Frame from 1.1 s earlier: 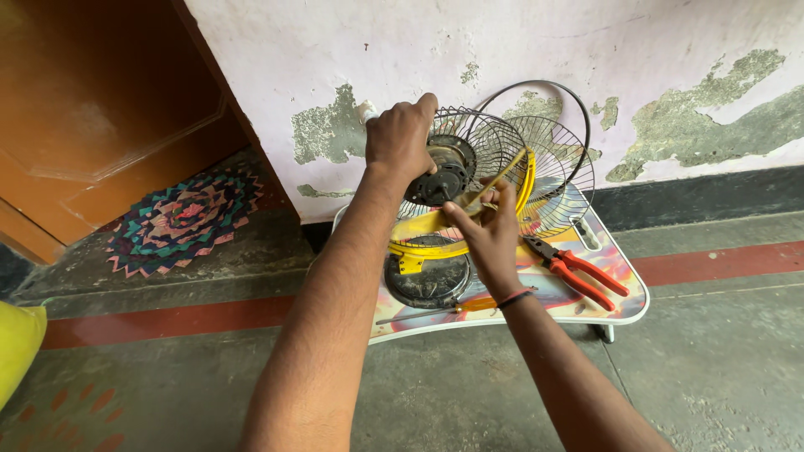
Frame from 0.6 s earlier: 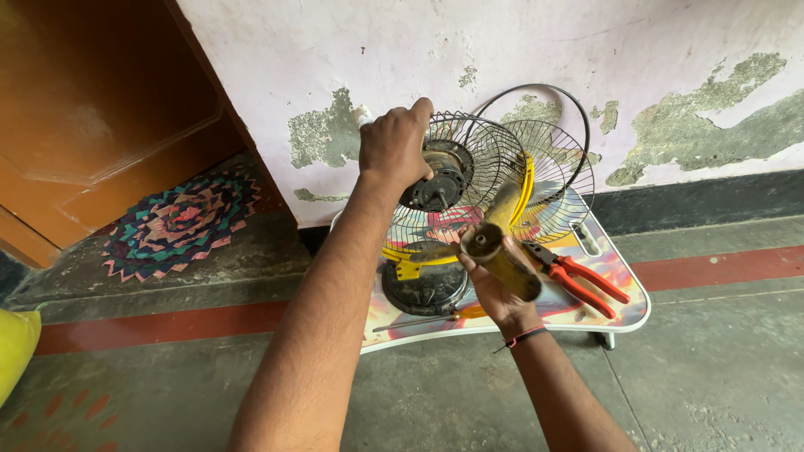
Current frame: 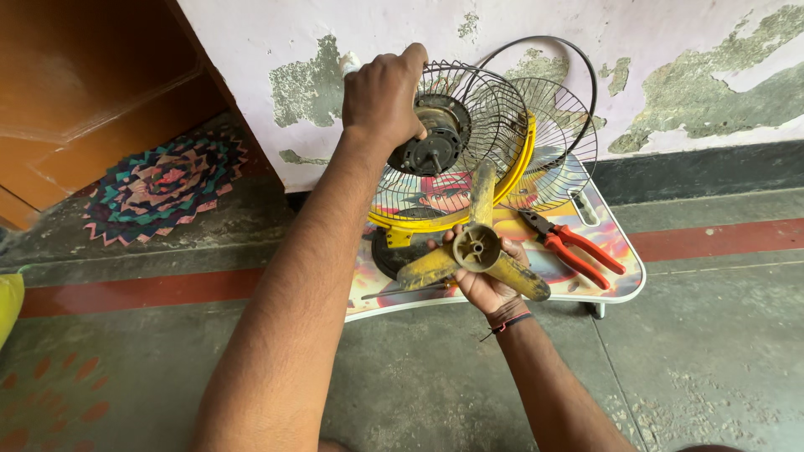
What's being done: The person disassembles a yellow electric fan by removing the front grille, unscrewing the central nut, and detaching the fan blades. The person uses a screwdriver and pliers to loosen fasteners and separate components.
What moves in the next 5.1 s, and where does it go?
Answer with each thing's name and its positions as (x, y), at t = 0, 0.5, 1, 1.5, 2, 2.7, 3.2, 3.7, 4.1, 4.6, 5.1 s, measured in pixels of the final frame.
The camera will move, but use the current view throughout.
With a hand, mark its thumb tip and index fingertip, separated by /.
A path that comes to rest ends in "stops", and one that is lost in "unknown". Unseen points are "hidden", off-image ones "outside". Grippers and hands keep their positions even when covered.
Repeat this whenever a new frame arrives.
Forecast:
yellow three-blade fan propeller: (476, 249) (475, 256) (479, 255) (463, 244) (447, 254) (447, 245) (428, 240) (415, 242) (356, 271) (330, 276) (331, 282)
left hand: (423, 129)/(412, 69) (420, 128)/(410, 68) (424, 129)/(407, 46) (483, 293)/(461, 254) (398, 256)/(400, 250) (432, 296)/(421, 270) (379, 228)/(383, 233) (348, 272)/(370, 260) (335, 320)/(327, 305) (316, 315)/(303, 305) (317, 319)/(293, 304)
right hand: (507, 238)/(463, 226) (505, 244)/(461, 233) (508, 240)/(462, 234) (487, 237)/(457, 231) (488, 231)/(477, 234) (495, 226)/(499, 205) (482, 191)/(480, 203) (484, 214)/(477, 222) (415, 265)/(411, 257) (376, 296)/(371, 263) (375, 300)/(373, 263)

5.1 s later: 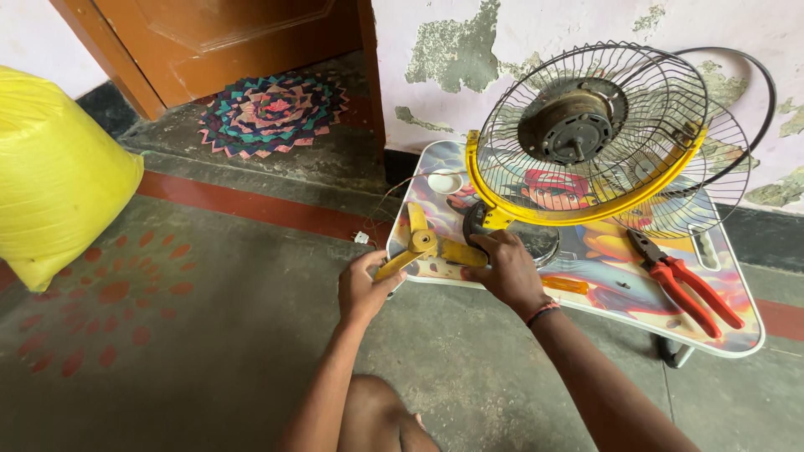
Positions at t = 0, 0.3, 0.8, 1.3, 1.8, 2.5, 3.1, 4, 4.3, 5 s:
yellow three-blade fan propeller: (423, 244) (425, 240) (425, 240) (425, 240) (425, 240) (422, 243) (454, 294) (694, 297) (736, 226) (658, 189)
orange-handled screwdriver: (545, 281) (545, 281) (564, 282) (628, 304) (580, 265) (566, 265) (580, 267) (578, 275) stops
left hand: (403, 274)/(384, 253) (419, 278)/(408, 254) (476, 305)/(466, 275) (475, 309)/(461, 289) (473, 312)/(458, 287) (416, 273)/(398, 247) (430, 311)/(421, 290) (623, 282)/(615, 263) (596, 303)/(588, 275) (564, 316)/(550, 303)
right hand: (466, 274)/(473, 238) (529, 276)/(532, 248) (584, 289)/(581, 279) (638, 314)/(642, 322) (580, 268)/(593, 269) (576, 268)/(599, 269) (599, 271)/(596, 277) (709, 338)/(742, 303) (754, 263)/(783, 225) (677, 218)/(700, 184)

